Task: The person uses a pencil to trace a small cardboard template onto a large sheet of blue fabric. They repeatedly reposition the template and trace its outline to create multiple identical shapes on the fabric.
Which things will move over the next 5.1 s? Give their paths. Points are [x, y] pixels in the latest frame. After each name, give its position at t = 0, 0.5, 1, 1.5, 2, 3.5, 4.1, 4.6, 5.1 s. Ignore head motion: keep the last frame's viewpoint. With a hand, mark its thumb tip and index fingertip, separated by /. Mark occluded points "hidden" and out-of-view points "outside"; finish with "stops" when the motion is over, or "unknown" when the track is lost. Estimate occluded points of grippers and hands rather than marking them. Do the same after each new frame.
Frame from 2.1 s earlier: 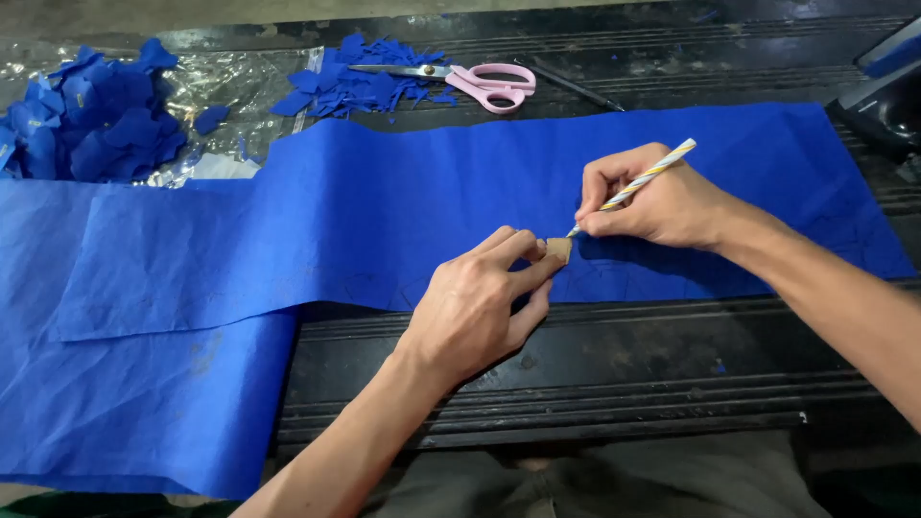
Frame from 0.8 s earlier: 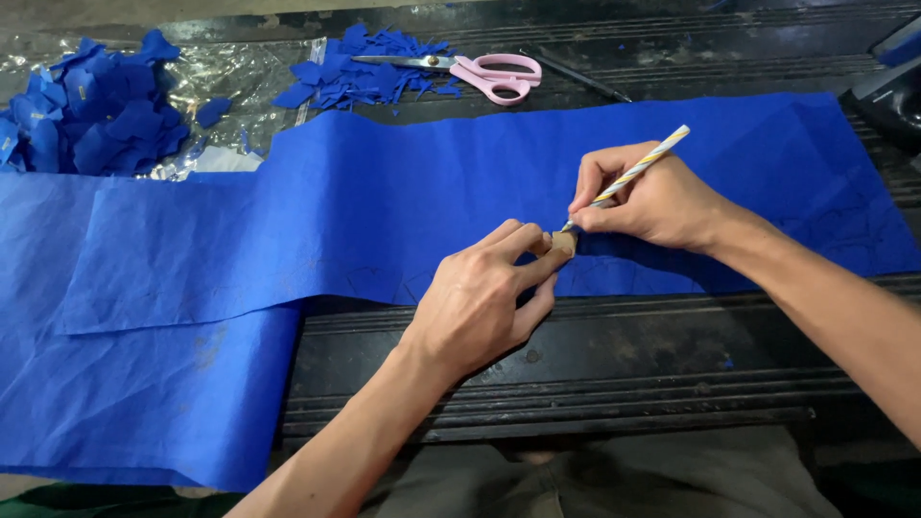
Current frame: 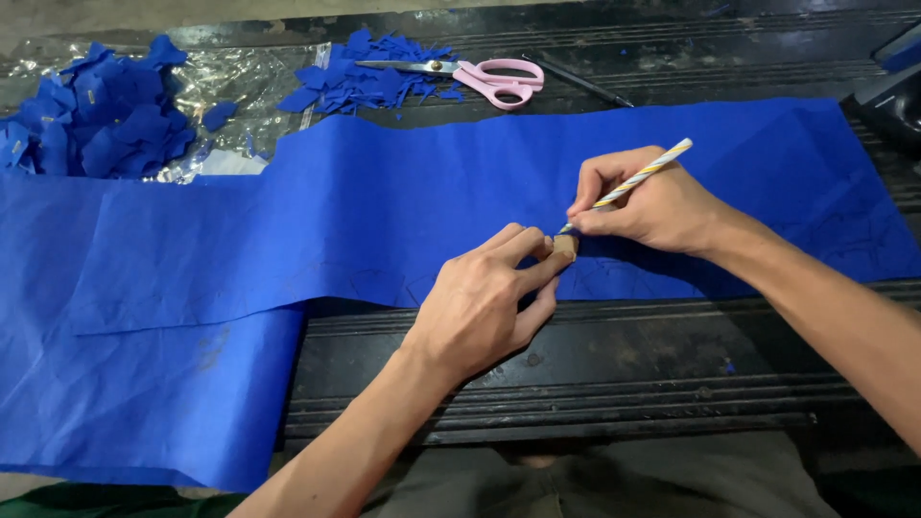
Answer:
yellow and white striped pencil: [626, 187] [658, 176] [632, 199] [655, 186] [705, 237] [587, 292] [577, 291] [584, 294] [687, 239]
small cardboard template: [560, 248] [558, 248] [559, 249] [557, 250] [552, 253] [542, 248] [540, 246] [540, 249] [552, 251]
left hand: [553, 280]/[568, 265] [552, 280]/[564, 265] [551, 282]/[565, 264] [554, 277]/[566, 260] [550, 241]/[565, 246] [544, 245]/[562, 224] [547, 248]/[562, 230] [541, 246]/[559, 225] [549, 255]/[560, 233]
right hand: [567, 224]/[576, 208] [588, 212]/[601, 194] [574, 229]/[577, 212] [582, 208]/[598, 200] [629, 225]/[638, 221] [543, 254]/[550, 268] [537, 249]/[548, 269] [539, 254]/[548, 271] [625, 190]/[630, 221]

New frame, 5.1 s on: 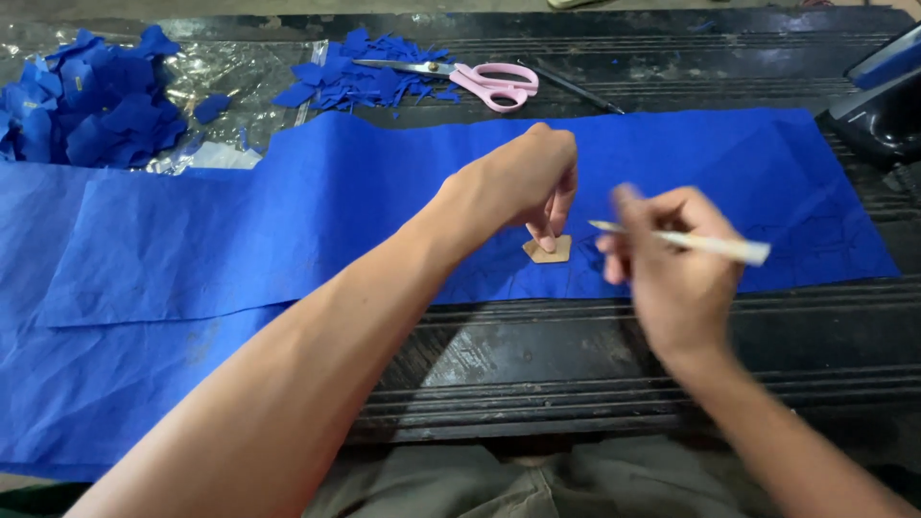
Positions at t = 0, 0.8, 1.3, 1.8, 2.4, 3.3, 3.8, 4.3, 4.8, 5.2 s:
yellow and white striped pencil: [679, 239] [638, 251] [641, 246] [640, 245] [638, 166] [583, 186] [579, 187] [581, 190] [587, 188] [590, 182]
left hand: [544, 254]/[555, 233] [544, 244]/[534, 240] [543, 248]/[535, 234] [557, 253]/[552, 254] [561, 283]/[550, 259] [540, 281]/[549, 260] [532, 279]/[542, 262] stops
right hand: [621, 191]/[625, 221] [566, 253]/[570, 238] [566, 251]/[572, 233] [564, 253]/[571, 238] [583, 160]/[566, 163] [541, 233]/[543, 215] [530, 250]/[533, 231] [535, 240]/[537, 223] [537, 235]/[538, 221] [546, 230]/[545, 216]

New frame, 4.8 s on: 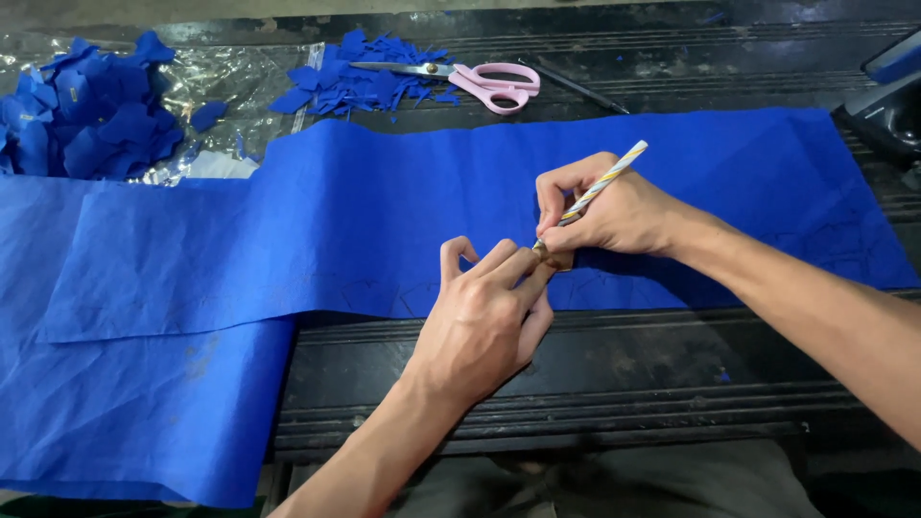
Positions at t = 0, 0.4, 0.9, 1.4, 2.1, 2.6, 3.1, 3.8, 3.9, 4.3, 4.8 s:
yellow and white striped pencil: [591, 194] [594, 187] [592, 194] [600, 188] [597, 192] [676, 213] [663, 230] [652, 245] [652, 244] [646, 256] [647, 255]
small cardboard template: [555, 259] [555, 256] [555, 256] [555, 256] [556, 263] [500, 221] [506, 221] [499, 230] stops
left hand: [534, 287]/[549, 271] [535, 285]/[548, 269] [537, 286]/[549, 268] [533, 287]/[546, 271] [537, 291]/[547, 275] [504, 266]/[504, 236] [542, 277]/[509, 236] [549, 285]/[517, 229] stops
right hand: [540, 243]/[542, 228] [549, 236]/[548, 222] [547, 239]/[546, 226] [549, 237]/[549, 224] [546, 240]/[549, 224] [601, 206]/[613, 195] [587, 245]/[602, 228] [582, 256]/[596, 257] [582, 257]/[597, 257] [578, 267]/[591, 267] [577, 263]/[592, 266]

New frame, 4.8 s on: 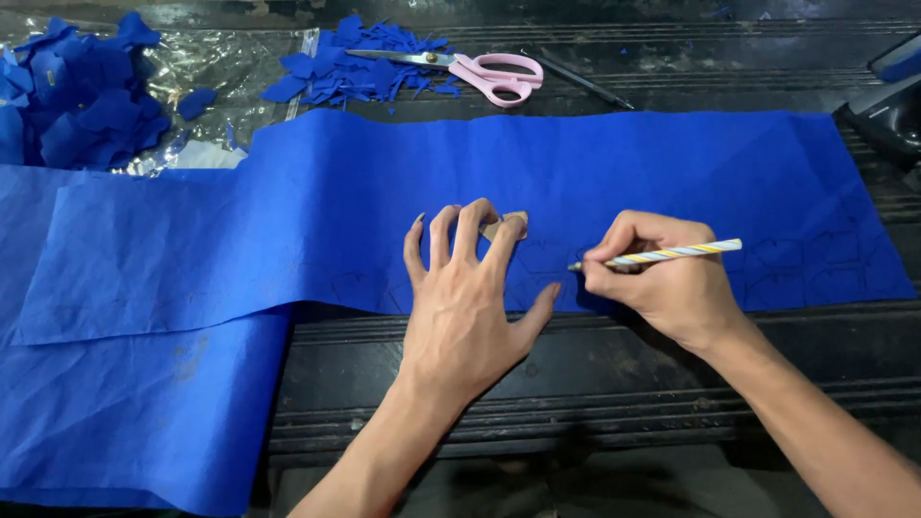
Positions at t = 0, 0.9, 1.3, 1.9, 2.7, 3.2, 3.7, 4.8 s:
yellow and white striped pencil: [655, 256] [671, 223] [652, 209] [650, 222] [653, 218] [651, 221] [669, 241] [673, 251]
large sheet of blue fabric: [387, 222] [387, 222] [387, 222] [387, 222] [387, 222] [387, 222] [387, 222] [394, 257]
left hand: [553, 286]/[524, 231] [556, 287]/[527, 230] [555, 285]/[526, 230] [556, 284]/[527, 227] [555, 285]/[526, 230] [556, 287]/[527, 229] [556, 284]/[523, 226] [574, 289]/[576, 227]
right hand: [582, 264]/[597, 268] [593, 240]/[606, 233] [588, 243]/[591, 236] [583, 252]/[589, 248] [583, 239]/[590, 237] [583, 247]/[589, 242] [594, 249]/[601, 246] [595, 248]/[608, 250]

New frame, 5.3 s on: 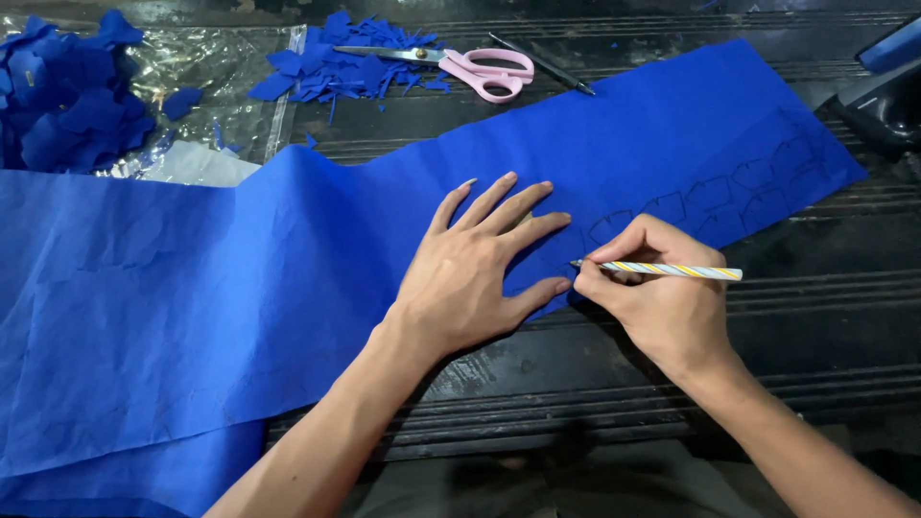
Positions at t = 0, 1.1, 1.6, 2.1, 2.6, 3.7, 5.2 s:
yellow and white striped pencil: [656, 269] [664, 272] [664, 277] [653, 281] [651, 285] [655, 228] [657, 233]
large sheet of blue fabric: [386, 260] [383, 257] [383, 257] [382, 258] [383, 257] [387, 232] [390, 231]
left hand: [568, 282]/[568, 218] [565, 285]/[567, 214] [566, 283]/[567, 216] [566, 284]/[567, 215] [565, 282]/[569, 216] [557, 295]/[554, 215] [557, 297]/[556, 216]
right hand: [583, 260]/[601, 267] [594, 253]/[614, 264] [596, 253]/[612, 267] [589, 253]/[605, 272] [593, 250]/[609, 277] [582, 245]/[604, 241] [583, 253]/[607, 249]

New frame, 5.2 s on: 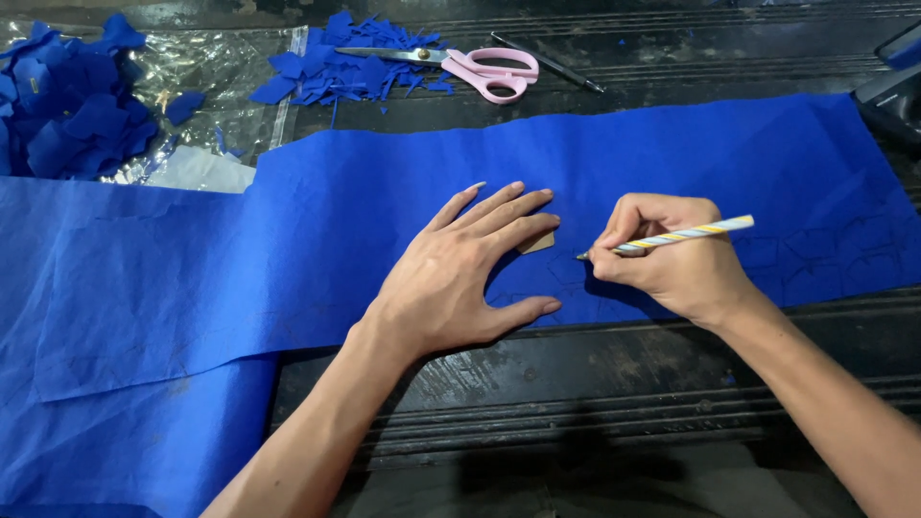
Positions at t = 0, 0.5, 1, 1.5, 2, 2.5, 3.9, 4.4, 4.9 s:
yellow and white striped pencil: [665, 239] [660, 223] [653, 225] [655, 224] [654, 226] [653, 227] [670, 277] [669, 283] [657, 284]
large sheet of blue fabric: [391, 239] [387, 235] [388, 235] [389, 234] [392, 234] [390, 236] [385, 278] stops

